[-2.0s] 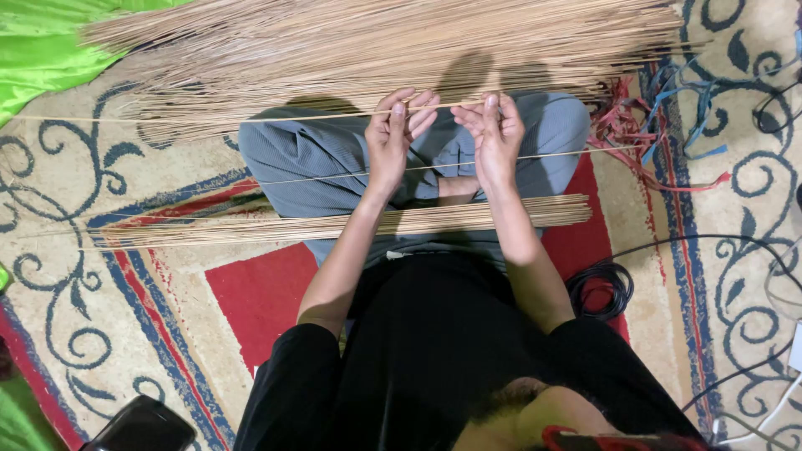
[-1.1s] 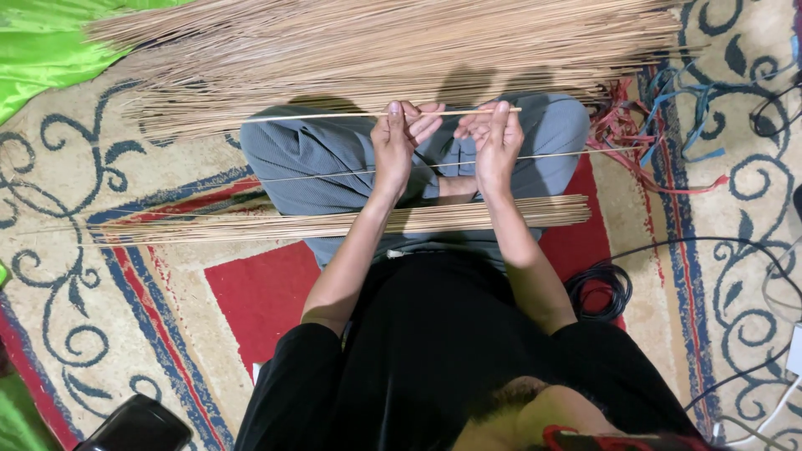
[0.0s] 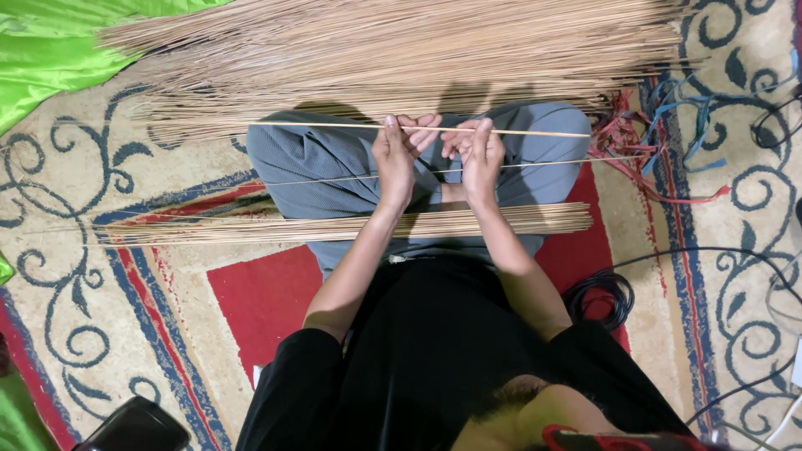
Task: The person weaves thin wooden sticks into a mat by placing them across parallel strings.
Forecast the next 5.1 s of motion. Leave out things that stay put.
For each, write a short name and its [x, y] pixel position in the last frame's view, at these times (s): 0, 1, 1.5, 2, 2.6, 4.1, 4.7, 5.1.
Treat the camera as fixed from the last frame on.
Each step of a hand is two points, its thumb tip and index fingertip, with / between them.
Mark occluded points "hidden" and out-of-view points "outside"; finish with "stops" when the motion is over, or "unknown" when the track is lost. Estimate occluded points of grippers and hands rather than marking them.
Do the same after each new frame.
thin wooden stick: [332, 125] [366, 132] [379, 129] [400, 135] [394, 134] [447, 142] [428, 132] [395, 124]
left hand: [384, 117]/[411, 122] [367, 123]/[402, 127] [369, 120]/[401, 131] [354, 128]/[390, 130] [362, 126]/[394, 132] [352, 130]/[384, 139] [305, 128]/[340, 132] [234, 138]/[251, 125]
right hand: [491, 122]/[462, 125] [492, 120]/[459, 128] [504, 116]/[473, 128] [490, 119]/[462, 126] [490, 119]/[461, 127] [483, 123]/[456, 137] [509, 110]/[486, 120] [535, 98]/[526, 97]

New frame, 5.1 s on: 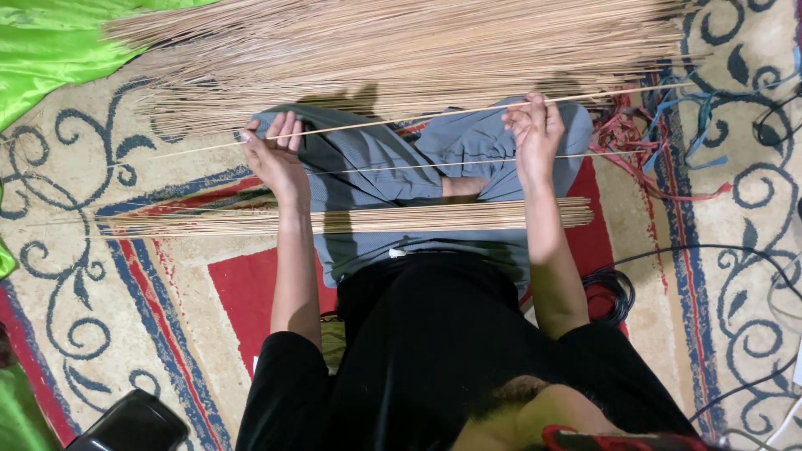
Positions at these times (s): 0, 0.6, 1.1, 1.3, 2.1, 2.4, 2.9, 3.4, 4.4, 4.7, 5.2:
thin wooden stick: [401, 120] [373, 128] [379, 132] [357, 130] [295, 137] [294, 137] [320, 126] [295, 153] [332, 133] [361, 144] [380, 180]
left hand: [240, 133]/[257, 120] [210, 135]/[212, 112] [202, 139]/[206, 115] [303, 124]/[300, 107] [357, 126]/[368, 114] [357, 128]/[369, 118] [339, 126]/[365, 128] [367, 136]/[388, 134] [364, 125]/[393, 126] [331, 141]/[350, 142] [384, 184]/[388, 187]
right hand: [542, 95]/[533, 94] [564, 101]/[571, 90] [562, 106]/[567, 100] [519, 108]/[527, 104] [512, 111]/[503, 105] [510, 112]/[498, 102] [526, 115]/[505, 120] [510, 123]/[489, 125] [521, 127]/[501, 136] [547, 127]/[541, 132] [529, 171]/[518, 181]

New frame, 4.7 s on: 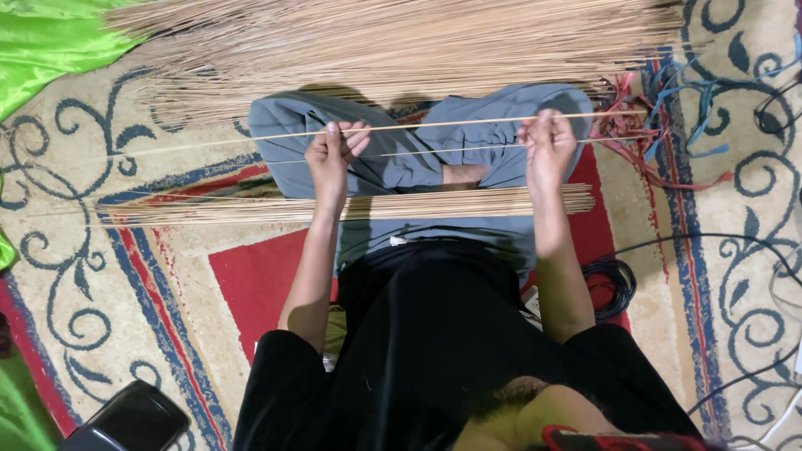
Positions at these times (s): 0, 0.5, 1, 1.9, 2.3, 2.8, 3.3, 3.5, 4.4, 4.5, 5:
thin wooden stick: [357, 129] [378, 168] [394, 171] [391, 165] [339, 150] stops
thin wooden stick: [420, 152] [420, 152] [415, 162] [409, 153] [390, 153] [390, 153] [390, 153] [390, 153] [390, 153] [390, 153] hidden
thin wooden stick: hidden hidden hidden hidden hidden hidden hidden hidden [351, 90] [344, 93] [283, 128]
left hand: [327, 125]/[347, 126] [382, 169]/[386, 172] [377, 171]/[386, 177] [362, 171]/[371, 188] [385, 110]/[386, 117] [371, 79]/[383, 58] [374, 66]/[386, 53] [372, 51]/[379, 34] [300, 90]/[296, 77] [273, 96]/[268, 83] [363, 121]/[373, 108]
right hand: [551, 109]/[544, 114] [531, 154]/[519, 165] [519, 162]/[509, 172] [476, 170]/[470, 179] [497, 113]/[494, 112] [479, 59]/[468, 44] [477, 53]/[465, 36] [474, 41]/[472, 36] [517, 72]/[546, 77] [544, 73]/[569, 74] [459, 112]/[460, 110]

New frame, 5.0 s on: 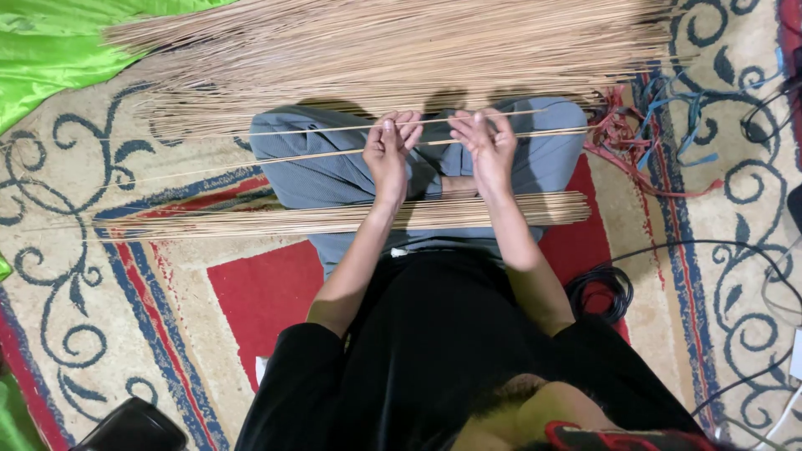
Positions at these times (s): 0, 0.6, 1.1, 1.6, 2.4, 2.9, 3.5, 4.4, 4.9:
thin wooden stick: [307, 130] [285, 141] [307, 135] [313, 139] [336, 153] [364, 163] [378, 162] [394, 166] [409, 165]
left hand: [386, 123]/[395, 111] [387, 124]/[405, 118] [392, 129]/[414, 133] [379, 127]/[409, 129] [385, 142]/[411, 146] [351, 152]/[376, 156] [363, 150]/[393, 152] [362, 155]/[389, 159] [361, 154]/[389, 160]
right hand: [480, 113]/[481, 112] [497, 118]/[476, 116] [504, 122]/[480, 128] [506, 129]/[484, 130] [477, 143]/[455, 147] [503, 148]/[480, 153] [479, 147]/[459, 152] [475, 153]/[457, 158] [483, 148]/[465, 157]

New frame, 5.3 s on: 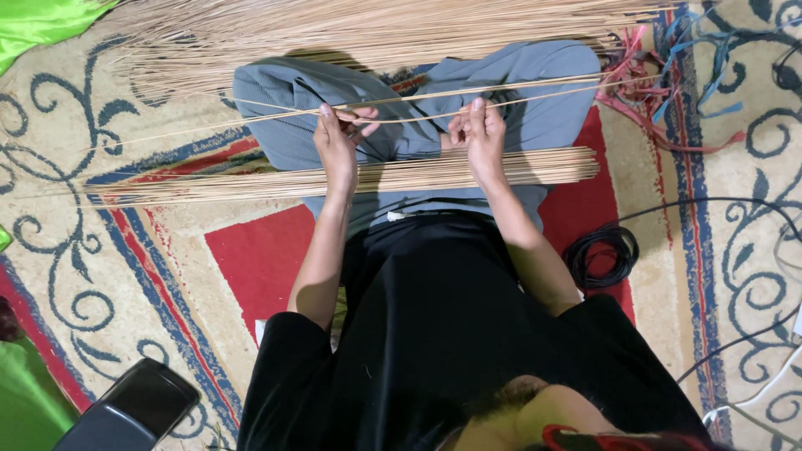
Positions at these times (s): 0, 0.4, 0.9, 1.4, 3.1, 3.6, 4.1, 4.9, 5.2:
thin wooden stick: [401, 120] [380, 118] [377, 120] [383, 123] [374, 102] stops
thin wooden stick: hidden hidden hidden hidden hidden hidden hidden [399, 33] [365, 58]
left hand: [318, 109]/[352, 118] [247, 128]/[279, 126] [343, 122]/[345, 115] [356, 122]/[365, 125] [380, 13]/outside unknown
right hand: [481, 100]/[464, 110] [514, 95]/[500, 102] [506, 102]/[499, 103] [479, 113]/[471, 113] unknown

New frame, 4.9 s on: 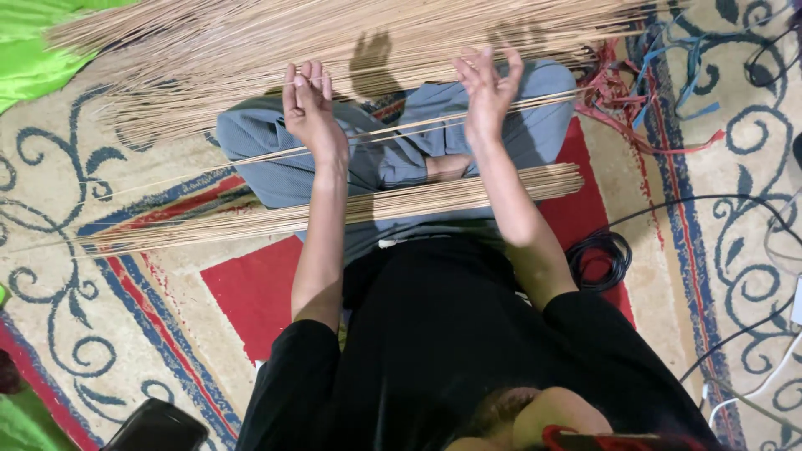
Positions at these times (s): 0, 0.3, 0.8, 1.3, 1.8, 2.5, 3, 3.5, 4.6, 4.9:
thin wooden stick: [363, 75] [331, 103] [287, 125] [283, 121] [283, 131] [282, 122] [287, 129] [312, 123] [335, 122] [361, 123]
left hand: [299, 83]/[294, 66] [355, 94]/[365, 80] [364, 107]/[376, 97] [352, 112]/[376, 111] [360, 110]/[381, 99] [351, 117]/[376, 117] [358, 117]/[386, 110] [342, 122]/[368, 123] [345, 116]/[373, 117] [354, 117]/[383, 117]
right hand: [483, 54]/[498, 41] [454, 84]/[454, 76] [467, 93]/[445, 98] [477, 96]/[452, 106] [468, 100]/[450, 102] [464, 100]/[444, 104] [460, 101]/[440, 105] [469, 99]/[446, 111] [446, 102]/[431, 107] [452, 98]/[432, 108]

